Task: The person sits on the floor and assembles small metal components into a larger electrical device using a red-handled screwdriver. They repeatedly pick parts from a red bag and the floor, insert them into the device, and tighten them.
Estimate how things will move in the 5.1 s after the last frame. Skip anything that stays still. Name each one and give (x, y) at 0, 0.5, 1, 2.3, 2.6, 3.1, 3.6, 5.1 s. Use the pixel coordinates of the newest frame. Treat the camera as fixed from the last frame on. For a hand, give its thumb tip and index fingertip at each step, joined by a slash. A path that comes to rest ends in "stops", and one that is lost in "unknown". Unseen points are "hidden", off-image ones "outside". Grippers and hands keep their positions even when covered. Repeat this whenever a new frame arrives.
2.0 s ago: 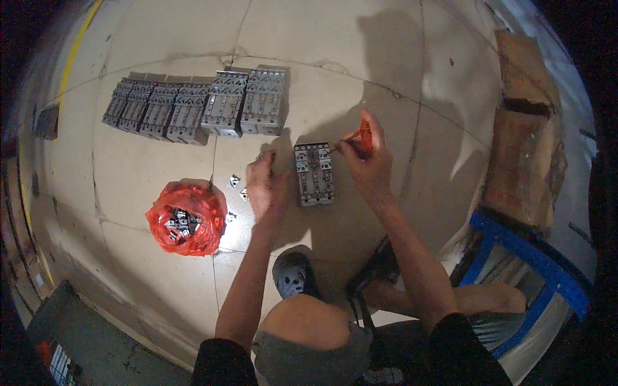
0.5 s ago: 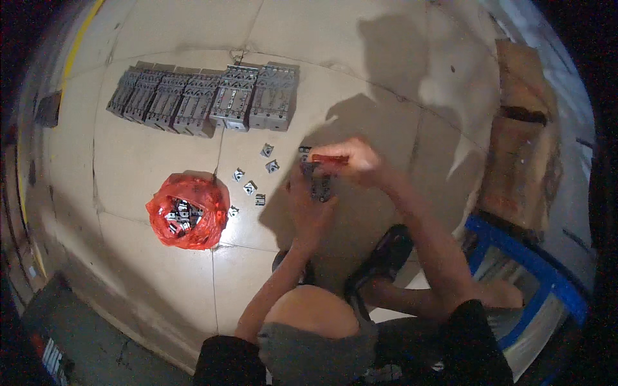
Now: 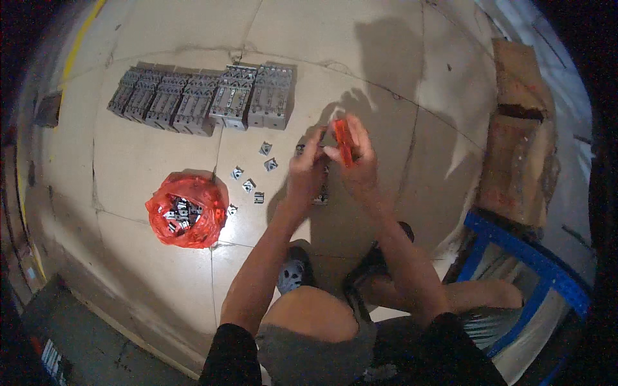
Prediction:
red T-handle screwdriver: (343, 143) (339, 143) (338, 144) (354, 146) (374, 128) (342, 113) (332, 112) (371, 142)
left hand: (325, 157)/(318, 130) (325, 153)/(319, 125) (324, 154)/(323, 128) (321, 164)/(328, 140) (321, 159)/(323, 140) (321, 171)/(323, 155) (324, 171)/(322, 156) (306, 171)/(300, 157)
right hand: (327, 146)/(333, 131) (328, 149)/(331, 143) (328, 153)/(329, 145) (339, 159)/(344, 143) (352, 140)/(372, 112) (334, 126)/(337, 100) (335, 127)/(330, 105) (353, 149)/(365, 133)

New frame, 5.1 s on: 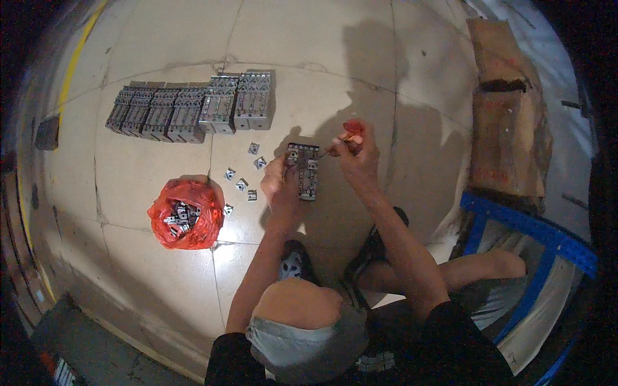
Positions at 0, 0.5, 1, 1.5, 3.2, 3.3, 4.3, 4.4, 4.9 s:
red T-handle screwdriver: (351, 131) (332, 147) (318, 163) (333, 147) (314, 160) (313, 165) (302, 207) (304, 213) (317, 161)
gray metal block assembly: (303, 172) (301, 172) (300, 173) (302, 177) (293, 185) (293, 185) (296, 181) (297, 181) (294, 188)
left hand: (294, 166)/(287, 154) (263, 167)/(259, 157) (288, 158)/(288, 143) (303, 164)/(316, 148) (306, 173)/(295, 153) (305, 173)/(295, 151) (296, 181)/(295, 158) (297, 182)/(295, 159) (300, 173)/(297, 153)
right hand: (336, 140)/(345, 124) (327, 154)/(325, 139) (324, 163)/(317, 151) (314, 168)/(315, 143) (303, 175)/(308, 163) (302, 175)/(307, 164) (301, 199)/(296, 193) (301, 208)/(295, 199) (306, 173)/(305, 164)

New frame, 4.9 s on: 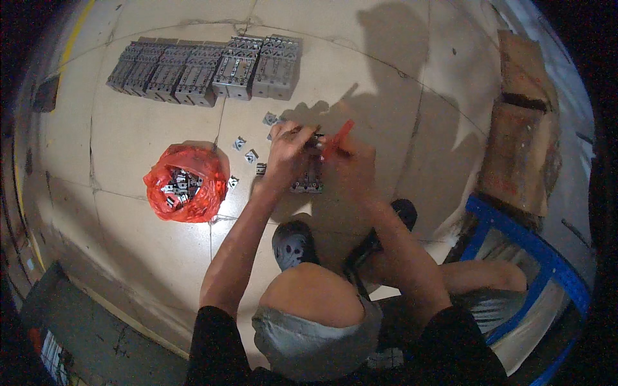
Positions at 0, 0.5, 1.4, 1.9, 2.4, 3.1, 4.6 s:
red T-handle screwdriver: (337, 140) (336, 122) (332, 127) (331, 128) (329, 127) (318, 121) (331, 140)
left hand: (316, 151)/(316, 130) (310, 148)/(314, 127) (310, 149)/(314, 126) (312, 149)/(312, 124) (310, 150)/(308, 123) (309, 177)/(283, 158) (316, 167)/(278, 145)
right hand: (324, 152)/(324, 142) (327, 134)/(323, 128) (323, 136)/(323, 130) (319, 137)/(321, 127) (323, 138)/(321, 130) (332, 136)/(323, 114) (334, 148)/(340, 139)

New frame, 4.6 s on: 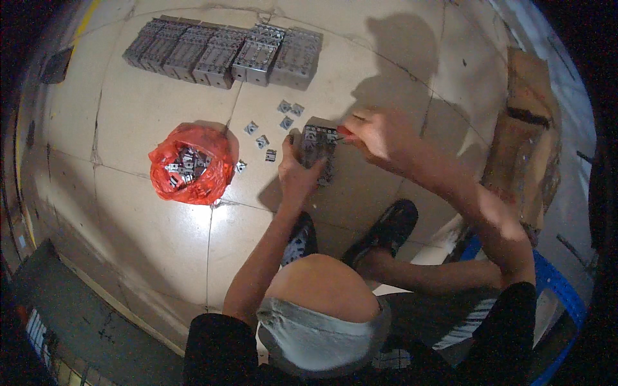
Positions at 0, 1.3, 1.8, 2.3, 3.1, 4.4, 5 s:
red T-handle screwdriver: (345, 131) (397, 102) (388, 98) (374, 112) (341, 134) (342, 127) (345, 122)
gray metal block assembly: (318, 152) (309, 176) (284, 181) (316, 159) (318, 160) (318, 155) (320, 155)
left hand: (325, 159)/(289, 134) (294, 178)/(311, 163) (267, 181)/(285, 152) (323, 168)/(298, 138) (324, 167)/(299, 145) (324, 162)/(300, 142) (325, 162)/(299, 140)
right hand: (347, 139)/(353, 131) (381, 107)/(381, 110) (371, 104)/(371, 104) (367, 122)/(368, 107) (353, 140)/(337, 125) (336, 128)/(342, 119) (346, 120)/(350, 115)

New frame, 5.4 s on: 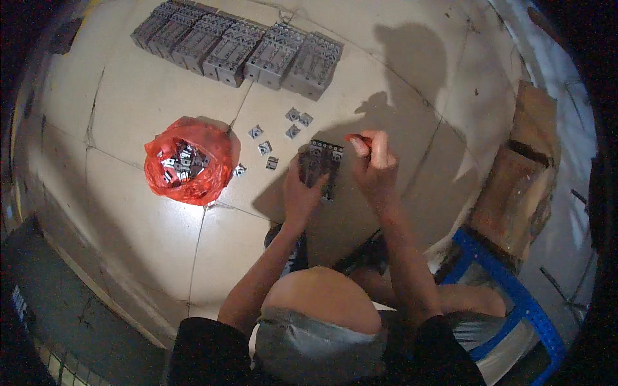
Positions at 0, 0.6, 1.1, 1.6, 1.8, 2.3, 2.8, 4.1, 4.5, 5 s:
red T-handle screwdriver: (356, 140) (368, 134) (366, 139) (344, 168) (355, 150) (357, 156) (349, 138) (351, 139) (357, 150) (386, 158)
small square metal clip: (293, 131) (293, 131) (293, 131) (293, 131) (293, 131) (293, 131) (293, 131) (293, 131) (290, 128) (341, 160)
left hand: (328, 176)/(303, 152) (326, 180)/(297, 159) (325, 178)/(295, 154) (333, 167)/(296, 144) (332, 168)/(297, 144) (331, 176)/(298, 151) (329, 177)/(296, 153) (309, 168)/(292, 154) (289, 138)/(291, 123) (326, 172)/(342, 157)
right hand: (356, 143)/(362, 143) (362, 135)/(362, 122) (362, 142)/(359, 129) (348, 169)/(341, 161) (363, 145)/(356, 137) (357, 163)/(363, 148) (353, 146)/(356, 134) (341, 148)/(344, 124) (343, 161)/(343, 152) (360, 161)/(361, 156)

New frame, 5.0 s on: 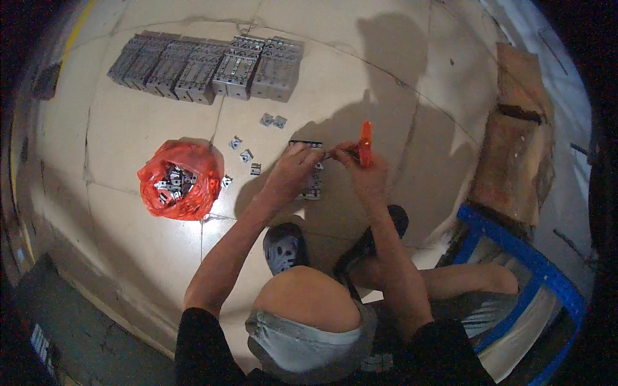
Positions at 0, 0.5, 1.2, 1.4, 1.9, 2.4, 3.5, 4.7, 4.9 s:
red T-handle screwdriver: (365, 145) (355, 149) (339, 154) (341, 148) (337, 157) (333, 160) (333, 157) (338, 158) (347, 174)
left hand: (309, 169)/(321, 152) (310, 163)/(317, 148) (313, 163)/(315, 149) (310, 162)/(314, 147) (307, 157)/(304, 136) (322, 157)/(311, 127) stops
right hand: (339, 152)/(339, 147) (332, 158)/(333, 154) (326, 161)/(329, 156) (325, 160)/(327, 151) (322, 161)/(324, 150) (323, 163)/(320, 159) (324, 167)/(321, 155) (331, 153)/(342, 149) (340, 171)/(344, 163)

